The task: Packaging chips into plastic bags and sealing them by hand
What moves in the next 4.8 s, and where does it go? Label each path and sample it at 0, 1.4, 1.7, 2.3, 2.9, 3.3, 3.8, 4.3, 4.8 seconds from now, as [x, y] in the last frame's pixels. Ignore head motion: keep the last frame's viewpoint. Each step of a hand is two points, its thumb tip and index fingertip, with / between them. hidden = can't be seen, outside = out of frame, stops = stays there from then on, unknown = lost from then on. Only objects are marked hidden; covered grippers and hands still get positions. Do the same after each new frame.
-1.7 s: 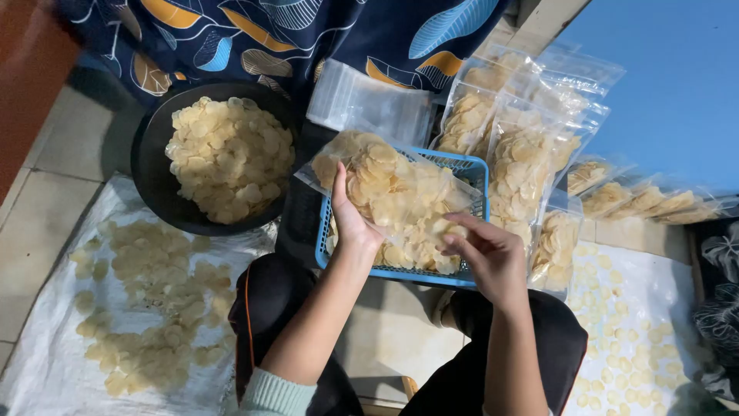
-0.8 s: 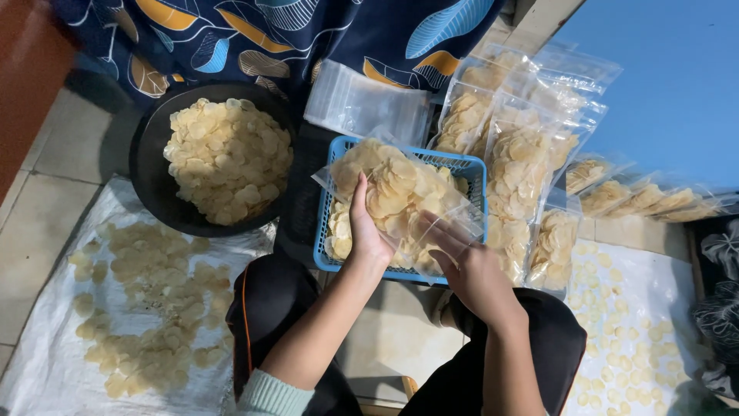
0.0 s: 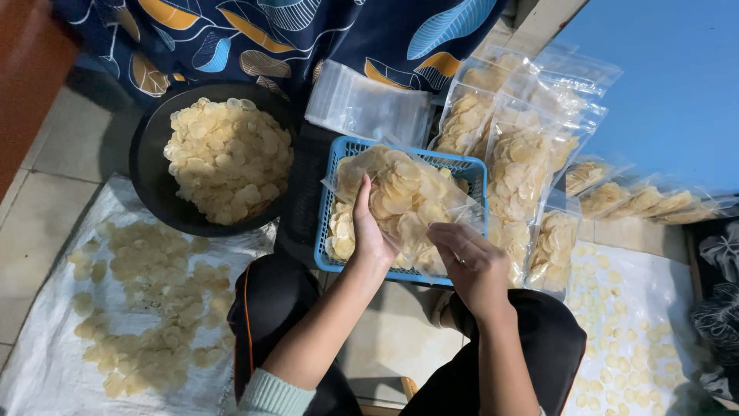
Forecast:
clear zip bag of chips: [401, 201] [404, 199] [402, 197] [400, 199] [399, 199] [404, 195] [359, 174] [364, 173] [367, 173]
left hand: [364, 171]/[385, 171] [365, 170]/[392, 172] [361, 167]/[389, 172] [362, 164]/[384, 167] [374, 169]/[384, 171] [393, 178]/[400, 182] [327, 145]/[340, 145] [327, 148]/[341, 146] [333, 148]/[346, 146]
right hand: [433, 235]/[426, 239] [430, 245]/[416, 233] [428, 269]/[407, 248] [441, 263]/[421, 240] [442, 255]/[428, 227] [440, 264]/[426, 258] [436, 222]/[429, 225] [388, 248]/[397, 232] [360, 244]/[369, 233]

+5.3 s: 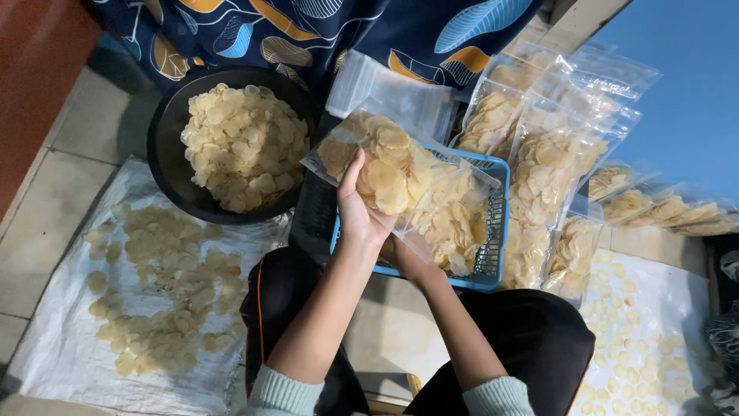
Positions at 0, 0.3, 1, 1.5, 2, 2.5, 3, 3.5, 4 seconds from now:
clear zip bag of chips: [393, 172] [393, 172] [394, 179] [419, 200] stops
pinch of pale yellow chips: hidden hidden [490, 217] [456, 212] hidden hidden hidden hidden hidden
left hand: [360, 146]/[372, 145] [359, 145]/[370, 145] [363, 152]/[375, 154] [403, 176]/[410, 179] [404, 177]/[414, 182] [401, 175]/[412, 180] [408, 182]/[418, 188] stops
right hand: [374, 249]/[382, 226] [382, 242]/[394, 234] [490, 229]/[505, 228] [480, 238]/[467, 221] [461, 234]/[465, 229] [455, 254]/[452, 238] [451, 243]/[455, 251] [450, 253]/[440, 242] [446, 259]/[431, 230]

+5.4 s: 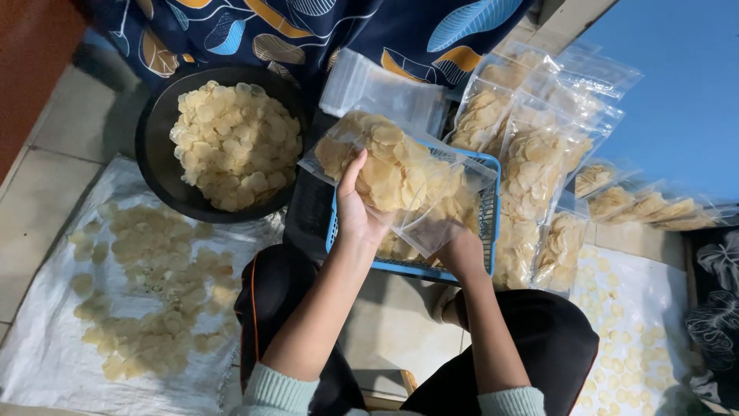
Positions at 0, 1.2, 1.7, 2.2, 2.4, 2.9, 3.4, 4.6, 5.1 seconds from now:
clear zip bag of chips: [393, 173] [395, 175] [392, 175] [411, 190] [415, 192] stops
pinch of pale yellow chips: hidden hidden [472, 220] [463, 221] [448, 212] hidden hidden hidden hidden
left hand: [362, 148]/[368, 148] [369, 152]/[373, 151] [367, 153]/[373, 152] [392, 167]/[396, 168] [403, 170]/[406, 171] [404, 170]/[408, 170] [410, 176]/[414, 177] stops
right hand: [434, 239]/[445, 232] [415, 256]/[412, 239] [469, 232]/[484, 201] [473, 236]/[475, 228] [465, 238]/[466, 217] [466, 237]/[464, 211] [468, 239]/[466, 217] [465, 250]/[456, 226] [460, 254]/[450, 238]

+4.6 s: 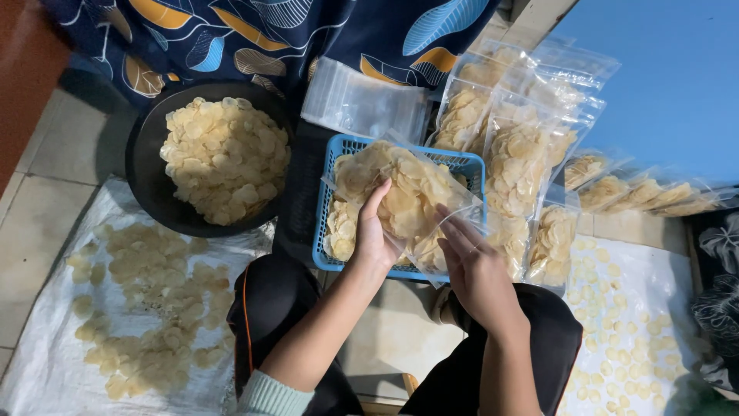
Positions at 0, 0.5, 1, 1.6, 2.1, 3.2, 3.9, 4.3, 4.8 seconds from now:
clear zip bag of chips: [401, 198] [400, 195] [397, 195] [397, 193] [397, 193] [375, 177] [372, 179] [394, 188] [400, 193]
pinch of pale yellow chips: hidden hidden hidden hidden hidden hidden [484, 220] [417, 222] hidden
left hand: [392, 177]/[401, 179] [389, 177]/[398, 178] [385, 173]/[396, 175] [383, 173]/[393, 174] [382, 175]/[392, 176] [345, 156]/[355, 154] [343, 160]/[351, 159] [369, 165]/[379, 167] [383, 173]/[395, 175]
right hand: [445, 246]/[435, 223] [441, 250]/[431, 235] [445, 242]/[438, 223] [448, 254]/[439, 233] [435, 262]/[419, 225] [417, 240]/[416, 237] [509, 206]/[498, 206] [433, 238]/[426, 211] [421, 231]/[425, 224]

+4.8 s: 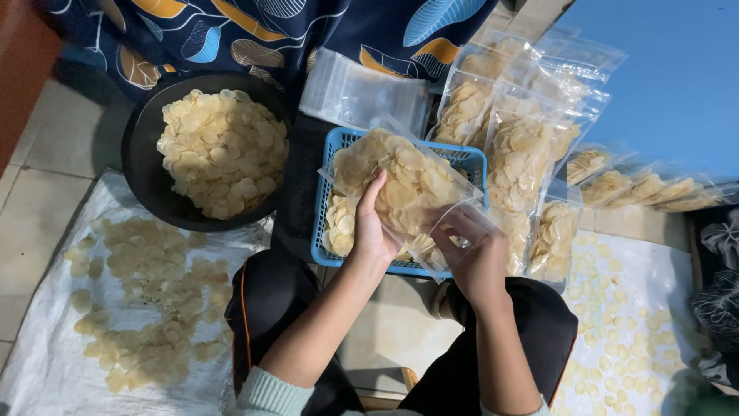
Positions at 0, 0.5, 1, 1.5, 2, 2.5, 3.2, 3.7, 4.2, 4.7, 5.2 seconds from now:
clear zip bag of chips: [401, 187] [403, 190] [400, 189] [399, 191] [373, 171] [371, 173] [374, 176] [399, 187] stops
pinch of pale yellow chips: hidden hidden hidden hidden hidden hidden [482, 222] [426, 217] [417, 211] [408, 208] hidden
left hand: [384, 167]/[396, 169] [380, 168]/[394, 171] [379, 165]/[393, 166] [379, 165]/[391, 165] [338, 148]/[349, 144] [336, 149]/[349, 146] [344, 154]/[355, 152] [382, 164]/[392, 166] [391, 171]/[403, 175] [393, 176]/[401, 179] [401, 175]/[405, 179]
right hand: [422, 226]/[426, 219] [431, 246]/[425, 247] [434, 247]/[433, 250] [436, 241]/[436, 241] [412, 246]/[412, 233] [400, 235]/[415, 230] [506, 222]/[497, 220] [438, 236]/[429, 230] [428, 229]/[427, 230] [432, 231]/[418, 211] [437, 239]/[427, 225]

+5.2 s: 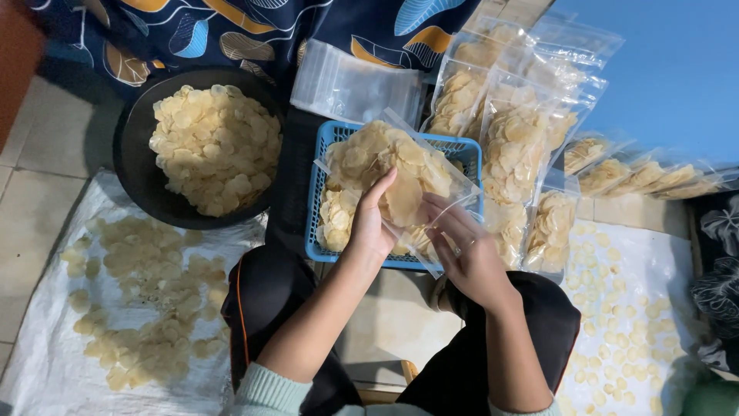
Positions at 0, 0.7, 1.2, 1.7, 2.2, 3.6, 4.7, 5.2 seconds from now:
clear zip bag of chips: [396, 179] [398, 185] [367, 164] [364, 162] [367, 164] [392, 179] [397, 181] [398, 182]
left hand: [396, 167]/[401, 172] [403, 176]/[404, 178] [343, 145]/[347, 145] [336, 144]/[341, 143] [342, 146]/[348, 144] [387, 163]/[391, 164] [388, 166]/[396, 169] [396, 168]/[402, 171]
right hand: [432, 231]/[423, 218] [422, 235]/[407, 195] [463, 206]/[457, 199] [424, 241]/[437, 228] [468, 196]/[479, 184] [457, 233]/[431, 216] [434, 234]/[429, 228] [430, 241]/[419, 236]

